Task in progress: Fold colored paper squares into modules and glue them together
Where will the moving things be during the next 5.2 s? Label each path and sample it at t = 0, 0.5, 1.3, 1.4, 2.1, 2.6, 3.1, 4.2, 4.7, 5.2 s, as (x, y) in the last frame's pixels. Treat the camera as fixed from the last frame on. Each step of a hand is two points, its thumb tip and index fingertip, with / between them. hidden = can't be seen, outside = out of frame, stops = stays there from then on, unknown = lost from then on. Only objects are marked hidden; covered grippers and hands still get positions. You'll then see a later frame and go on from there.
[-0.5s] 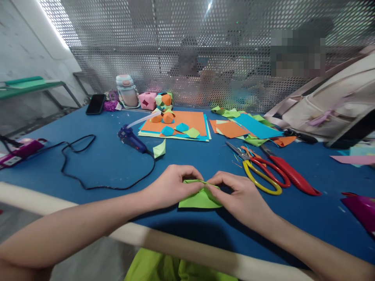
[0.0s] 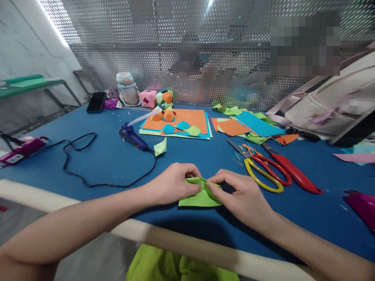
green folded paper: (201, 195) (197, 210) (201, 200) (202, 195) (201, 197) (197, 187) (191, 164) (194, 174) (192, 174) (191, 176)
left hand: (199, 187)/(200, 186) (194, 194)/(199, 198) (199, 185)/(203, 187) (198, 180)/(202, 183) (199, 180)/(201, 184) (194, 172)/(193, 175) (186, 160)/(180, 160) (191, 167)/(183, 165) (191, 167)/(190, 165) (193, 168)/(189, 168)
right hand: (210, 183)/(209, 191) (207, 194)/(203, 201) (210, 184)/(205, 191) (210, 180)/(207, 187) (206, 180)/(204, 185) (203, 168)/(201, 177) (202, 141)/(195, 147) (197, 161)/(195, 164) (197, 161)/(198, 165) (199, 167)/(187, 166)

